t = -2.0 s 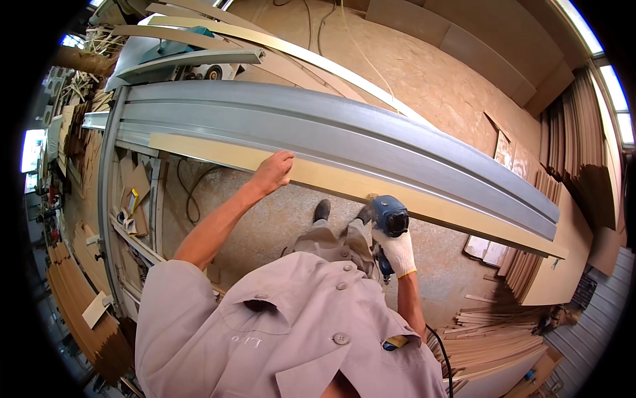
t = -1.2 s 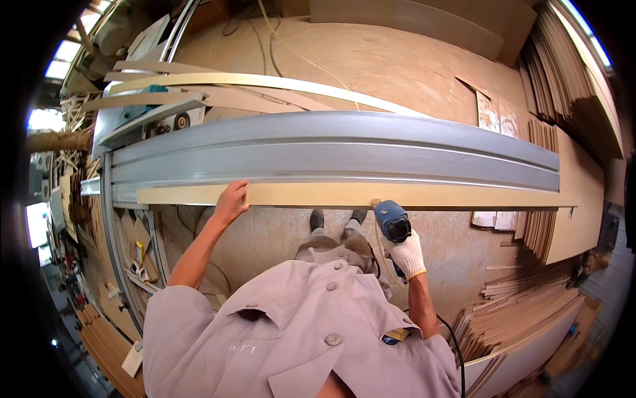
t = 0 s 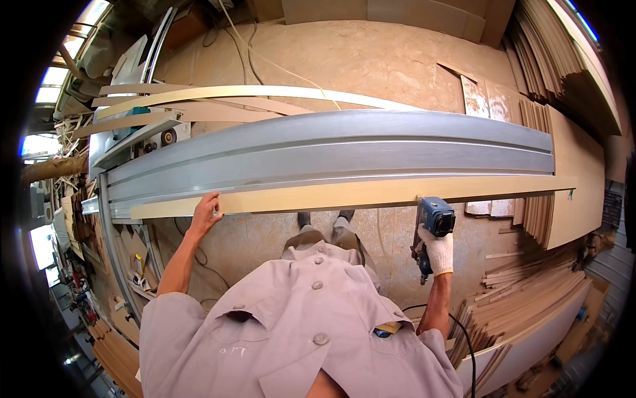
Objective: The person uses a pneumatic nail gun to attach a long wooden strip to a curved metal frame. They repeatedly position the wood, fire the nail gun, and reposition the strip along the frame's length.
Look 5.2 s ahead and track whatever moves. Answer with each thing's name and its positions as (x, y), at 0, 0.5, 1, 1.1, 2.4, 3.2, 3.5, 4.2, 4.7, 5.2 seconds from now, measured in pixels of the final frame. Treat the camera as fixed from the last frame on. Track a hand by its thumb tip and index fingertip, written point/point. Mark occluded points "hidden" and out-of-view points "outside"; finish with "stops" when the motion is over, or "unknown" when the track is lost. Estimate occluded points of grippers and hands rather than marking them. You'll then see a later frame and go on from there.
blue pneumatic nail gun: (434, 222) (334, 228) (221, 224) (207, 223) (242, 223) (287, 221) (284, 225) (206, 230) (230, 233) (259, 235)
long layered wooden strip: (353, 194) (277, 199) (194, 203) (177, 205) (231, 201) (259, 200) (243, 200) (190, 206) (201, 204) (230, 202)
left hand: (219, 214)/(214, 209) (229, 214)/(224, 203) (168, 219)/(165, 209) (166, 218)/(162, 209) stops
right hand: (421, 230)/(422, 230) (321, 239)/(322, 235) (213, 236)/(219, 235) (200, 234)/(206, 234) (232, 234)/(241, 232) (277, 233)/(283, 232) (273, 235)/(277, 233) (203, 242)/(206, 234) (222, 243)/(229, 239) (248, 245)/(255, 244)

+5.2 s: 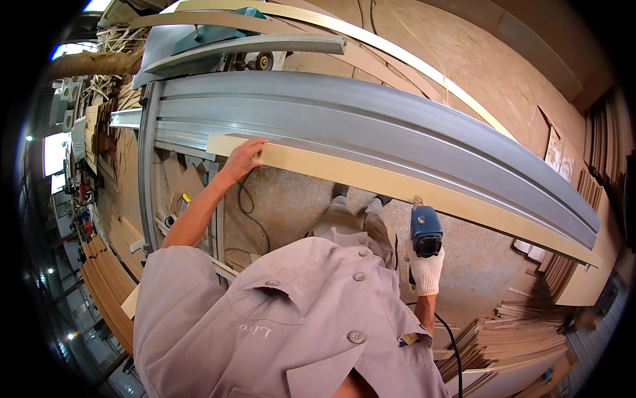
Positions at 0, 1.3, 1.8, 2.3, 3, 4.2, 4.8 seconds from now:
blue pneumatic nail gun: (425, 234) (406, 229) (242, 168) (202, 161) (201, 179) (211, 189) (216, 191)
long layered wooden strip: (422, 193) (395, 188) (335, 184) stops
strip of metal nails: hidden hidden hidden hidden hidden (198, 198) (180, 193)
left hand: (260, 165)/(256, 154) (269, 161)/(268, 148) (256, 225)/(248, 193) (219, 218)/(199, 195) (221, 223)/(206, 208) (197, 201)/(196, 203) (182, 197)/(182, 196)
right hand: (408, 241)/(414, 241) (386, 233)/(402, 228) (231, 167)/(242, 158) (196, 155)/(200, 156) (198, 177)/(199, 180) (210, 188)/(212, 194) (214, 189)/(217, 195)

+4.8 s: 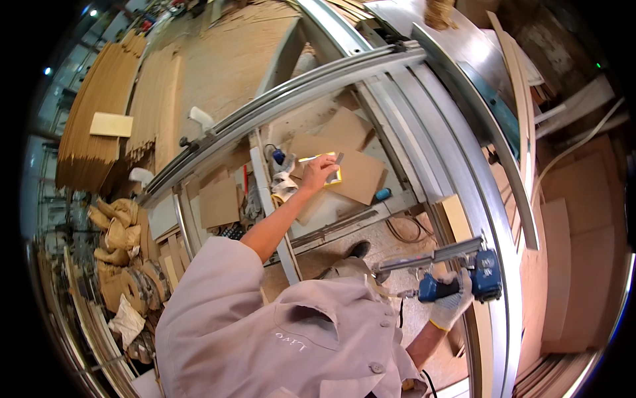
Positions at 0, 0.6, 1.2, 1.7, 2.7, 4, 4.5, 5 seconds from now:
blue pneumatic nail gun: (467, 276) (456, 268) (453, 269) (451, 275) (451, 275) (473, 331) (475, 345) (476, 372)
long layered wooden strip: (481, 323) (481, 323) (481, 323) (481, 323) (481, 323) (488, 336) (489, 344) (487, 349)
strip of metal nails: (338, 160) (445, 236) (444, 235) (444, 241) hidden hidden hidden hidden
left hand: (337, 167)/(335, 164) (438, 242)/(434, 237) (442, 236)/(437, 232) (446, 242)/(437, 241) (434, 240)/(430, 246) (451, 278)/(470, 262) (446, 271)/(466, 258) (444, 267)/(464, 254)
right hand: (466, 271)/(459, 274) (450, 266)/(447, 261) (446, 268)/(444, 263) (446, 272)/(444, 264) (445, 271)/(446, 262) (464, 331)/(464, 330) (468, 345)/(465, 346) (471, 370)/(470, 371)

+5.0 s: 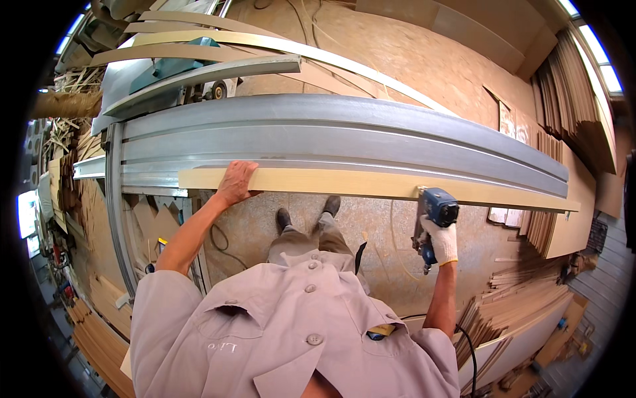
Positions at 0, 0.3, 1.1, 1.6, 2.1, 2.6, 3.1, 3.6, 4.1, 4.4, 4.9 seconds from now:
blue pneumatic nail gun: (435, 212) (441, 216) (344, 209) (387, 213) (434, 217) (433, 219) (391, 222) (235, 191) (202, 186) (190, 182) (195, 187)
long layered wooden strip: (402, 185) (397, 186) (370, 189) (407, 188) (414, 188) (386, 188) (290, 192) (213, 193) (197, 193) stops
left hand: (262, 192)/(257, 165) (258, 186)/(257, 165) (263, 184)/(262, 164) (256, 187)/(257, 165) (251, 186)/(254, 165) (261, 186)/(262, 165) (258, 191)/(256, 165) (204, 188)/(205, 166) (210, 185)/(205, 162) stops
right hand: (423, 219)/(425, 218) (428, 222)/(428, 218) (332, 223)/(336, 221) (376, 227)/(380, 228) (420, 225)/(421, 224) (421, 222)/(424, 218) (383, 214)/(385, 213) (230, 202)/(233, 196) (198, 200)/(202, 194) (186, 195)/(191, 189) (190, 201)/(194, 197)

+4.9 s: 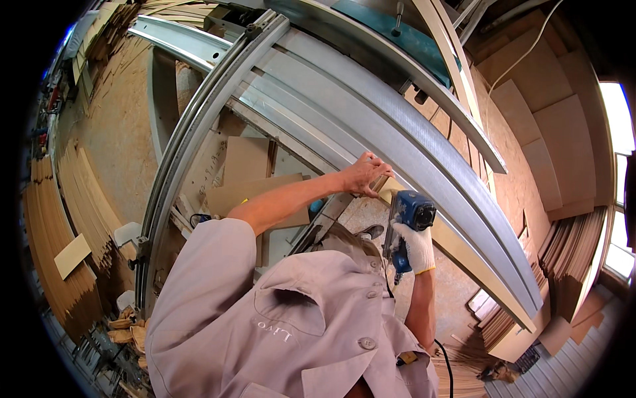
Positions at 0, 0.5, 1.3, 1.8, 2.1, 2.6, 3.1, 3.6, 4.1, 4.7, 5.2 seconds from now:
blue pneumatic nail gun: (411, 217) (404, 221) (426, 226) (442, 241) (455, 254) (471, 271) (473, 278) (417, 229) (434, 247) (454, 269) (465, 281)
long layered wooden strip: (469, 257) (469, 260) (474, 266) (481, 270) (482, 272) (483, 275) (484, 275) (472, 262) (478, 267) (480, 271) (489, 279)
left hand: (378, 200)/(393, 175) (375, 197)/(393, 175) (371, 197)/(391, 175) (364, 191)/(383, 169) (361, 190)/(383, 168) (360, 187)/(381, 168) (362, 189)/(383, 168) (365, 191)/(386, 168) (365, 189)/(385, 168) (357, 184)/(380, 164) (352, 180)/(373, 160)
right hand: (396, 225)/(397, 221) (390, 233)/(390, 227) (408, 232)/(408, 228) (424, 244)/(422, 243) (436, 255)/(434, 254) (453, 269)/(453, 268) (453, 276)/(454, 273) (398, 239)/(398, 236) (415, 252)/(415, 251) (434, 270)/(434, 271) (445, 281)/(444, 284)

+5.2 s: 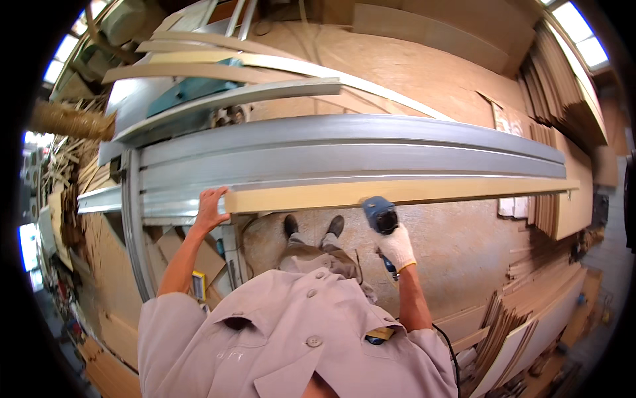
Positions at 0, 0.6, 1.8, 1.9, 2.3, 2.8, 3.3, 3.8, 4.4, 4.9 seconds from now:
blue pneumatic nail gun: (381, 218) (401, 245) (402, 231) (391, 232) (311, 250) (197, 256) stops
long layered wooden strip: (432, 189) (444, 187) (409, 191) stops
thin pale yellow wooden strip: (343, 79) (343, 79) (343, 79) (343, 79) (343, 79) (343, 79) (343, 79) (343, 79) (282, 79) (271, 58)
left hand: (227, 213)/(225, 189) (226, 211)/(227, 190) (245, 227)/(221, 210) (258, 253)/(237, 241) (307, 293)/(302, 286) (306, 308)/(301, 302) (302, 307)/(298, 299) (260, 225)/(250, 214) (293, 185)/(277, 179) (292, 188)/(282, 183)
right hand: (371, 232)/(375, 235) (393, 254)/(396, 257) (398, 244)/(402, 245) (387, 243)/(393, 243) (320, 256)/(321, 246) (212, 264)/(202, 251) (214, 265)/(206, 256) (343, 75)/(347, 69) (322, 88)/(321, 73) (306, 68)/(308, 55)

